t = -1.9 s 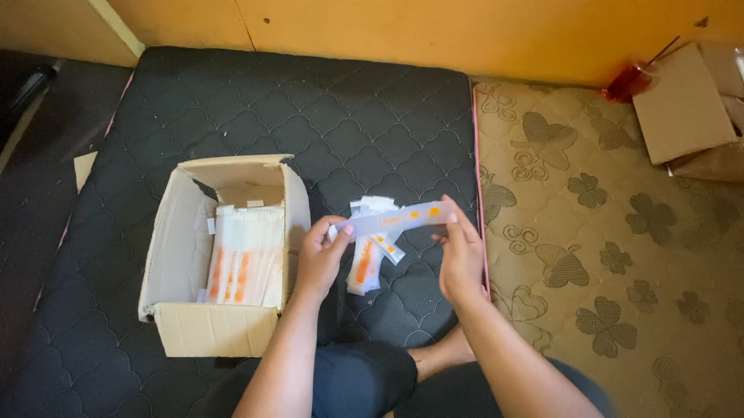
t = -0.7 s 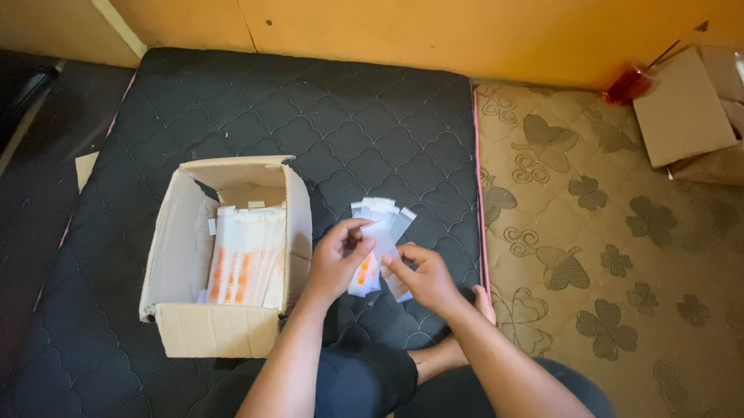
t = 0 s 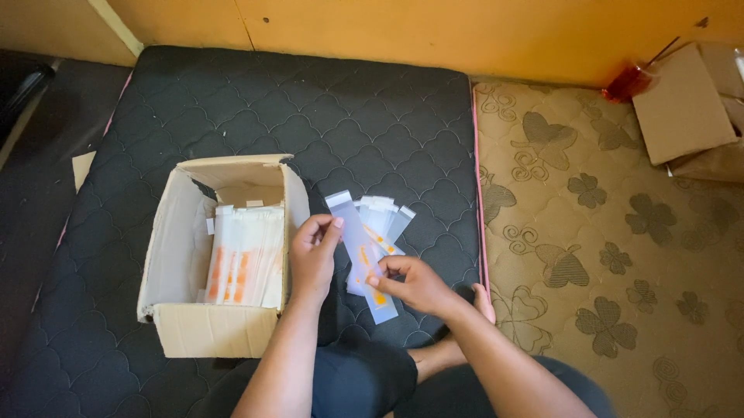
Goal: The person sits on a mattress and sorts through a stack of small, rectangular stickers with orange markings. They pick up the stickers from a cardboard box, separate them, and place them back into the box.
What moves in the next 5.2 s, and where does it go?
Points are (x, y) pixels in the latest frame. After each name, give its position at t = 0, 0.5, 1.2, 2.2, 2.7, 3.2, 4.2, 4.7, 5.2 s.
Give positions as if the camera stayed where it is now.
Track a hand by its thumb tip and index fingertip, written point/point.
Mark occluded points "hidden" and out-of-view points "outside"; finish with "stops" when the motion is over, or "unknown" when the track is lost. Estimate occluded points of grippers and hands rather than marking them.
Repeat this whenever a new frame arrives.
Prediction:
translucent strip with orange markings: (362, 255) (348, 247) (345, 244) (357, 227) (367, 226) (365, 222) (372, 246) stops
left hand: (339, 220)/(342, 224) (324, 214)/(327, 218) (319, 213)/(322, 216) (347, 225)/(346, 207) (358, 235)/(353, 207) (362, 238)/(350, 211) (365, 258)/(359, 238) (370, 260)/(355, 240) (371, 260)/(355, 239)
right hand: (371, 282)/(376, 284) (370, 297)/(372, 291) (374, 295)/(368, 286) (377, 278)/(369, 259) (381, 272)/(375, 244) (394, 262)/(384, 234) (405, 267)/(399, 249) (408, 254)/(402, 244) (398, 255)/(394, 246)

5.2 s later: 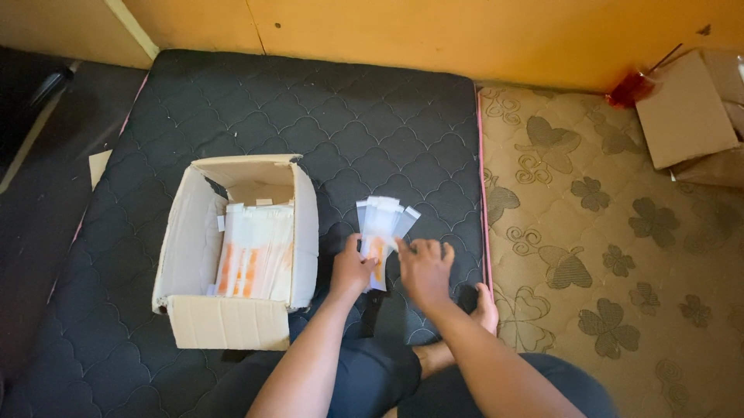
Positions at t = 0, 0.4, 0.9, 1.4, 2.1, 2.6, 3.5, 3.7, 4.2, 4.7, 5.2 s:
translucent strip with orange markings: (375, 244) (376, 242) (383, 226) stops
translucent strip with orange markings: hidden hidden hidden hidden (208, 199) (386, 233) (418, 233) (425, 235) (403, 229) (383, 218) (384, 216)
left hand: (377, 259)/(361, 238) (380, 247)/(365, 238) (238, 218)/(233, 215) (240, 257)/(224, 255) (211, 203)/(211, 201) (379, 229)/(376, 234) (391, 243)/(389, 240) (395, 243)/(391, 239) (372, 236)/(368, 236) (353, 225)/(350, 227) (354, 224)/(351, 223)
right hand: (403, 254)/(399, 245) (398, 259)/(400, 246) (313, 228)/(309, 217) (266, 250)/(265, 258) (269, 215)/(266, 189) (421, 274)/(400, 244) (408, 237)/(409, 240) (399, 240)/(399, 242) (415, 232)/(412, 238) (442, 221)/(435, 217) (444, 220)/(438, 214)

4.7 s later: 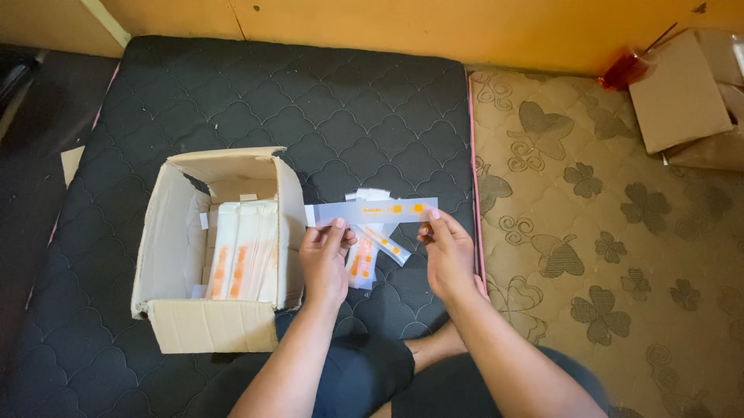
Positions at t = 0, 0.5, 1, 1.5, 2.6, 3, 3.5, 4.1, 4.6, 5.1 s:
translucent strip with orange markings: (372, 212) (373, 210) (373, 210) (374, 210) (393, 247) (386, 247) (360, 243) (346, 233) stops
left hand: (341, 220)/(338, 222) (342, 219)/(340, 219) (340, 218)/(336, 217) (341, 217)/(338, 215) (382, 235)/(385, 235) (375, 232)/(377, 234) (343, 214)/(347, 215) (325, 205)/(331, 207) stops
right hand: (433, 213)/(426, 210) (435, 213)/(429, 206) (437, 212)/(429, 207) (437, 211)/(430, 205) (396, 230)/(393, 240) (383, 242)/(384, 249) (367, 278)/(373, 277) (364, 296)/(365, 283) (369, 295)/(369, 288) (362, 296)/(355, 286)

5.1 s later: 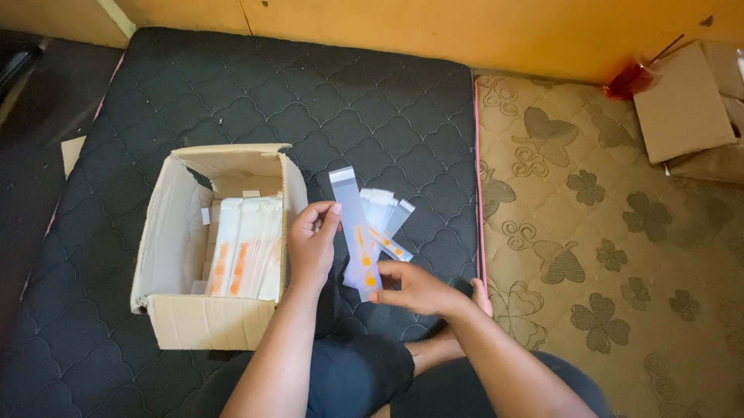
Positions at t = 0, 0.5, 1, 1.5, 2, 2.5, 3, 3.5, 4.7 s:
translucent strip with orange markings: (357, 235) (389, 225) (411, 236) (415, 234) (415, 216) (408, 213) (406, 213) (401, 212) (397, 212)
left hand: (335, 206)/(341, 206) (349, 210)/(355, 199) (393, 236)/(397, 232) (388, 235)/(390, 233) (346, 215)/(350, 213) (339, 213)/(344, 212) (337, 212)/(341, 212) (331, 211)/(335, 209) (328, 209)/(331, 205)
right hand: (366, 296)/(359, 286) (362, 270)/(363, 260) (395, 235)/(394, 231) (398, 231)/(398, 235) (443, 217)/(432, 210) (452, 215)/(438, 205) (452, 215)/(436, 214) (453, 215)/(439, 216) (450, 214)/(439, 223)

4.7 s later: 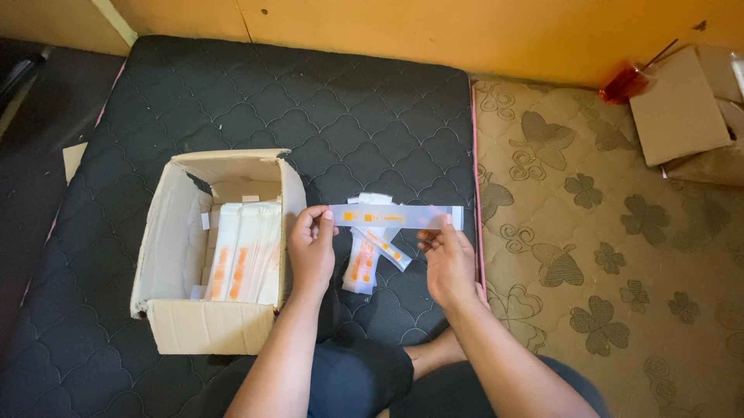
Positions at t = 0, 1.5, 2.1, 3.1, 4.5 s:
translucent strip with orange markings: (395, 216) (400, 209) (406, 217) (428, 234) (393, 217)
left hand: (327, 213)/(330, 210) (341, 218)/(339, 214) (346, 222)/(344, 217) (375, 234)/(372, 227) (334, 215)/(329, 210)
right hand: (447, 218)/(437, 227) (449, 219)/(435, 226) (434, 224)/(422, 224) (408, 230)/(411, 228) (448, 215)/(435, 218)

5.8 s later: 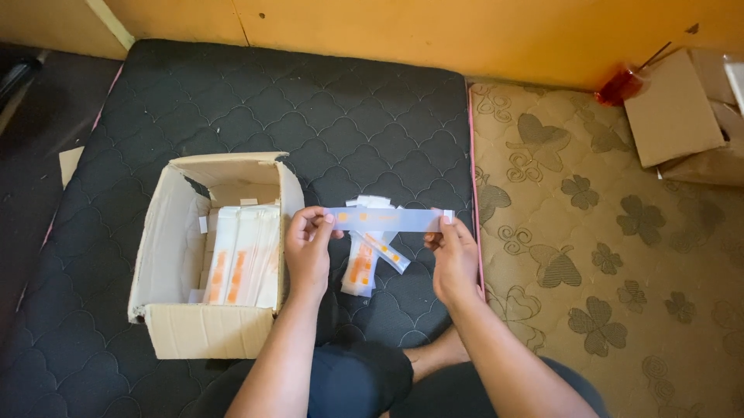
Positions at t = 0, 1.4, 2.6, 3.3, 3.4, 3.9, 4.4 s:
translucent strip with orange markings: (389, 219) (377, 255) (363, 275) (351, 268) stops
left hand: (330, 217)/(327, 211) (378, 241)/(383, 228) (348, 220)/(350, 224) (325, 209)/(329, 220) stops
right hand: (443, 220)/(434, 215) (376, 257)/(376, 264) (363, 280)/(369, 286) (367, 327)/(372, 324) (371, 325)/(375, 322) (372, 331)/(375, 327) (374, 333)/(376, 328)

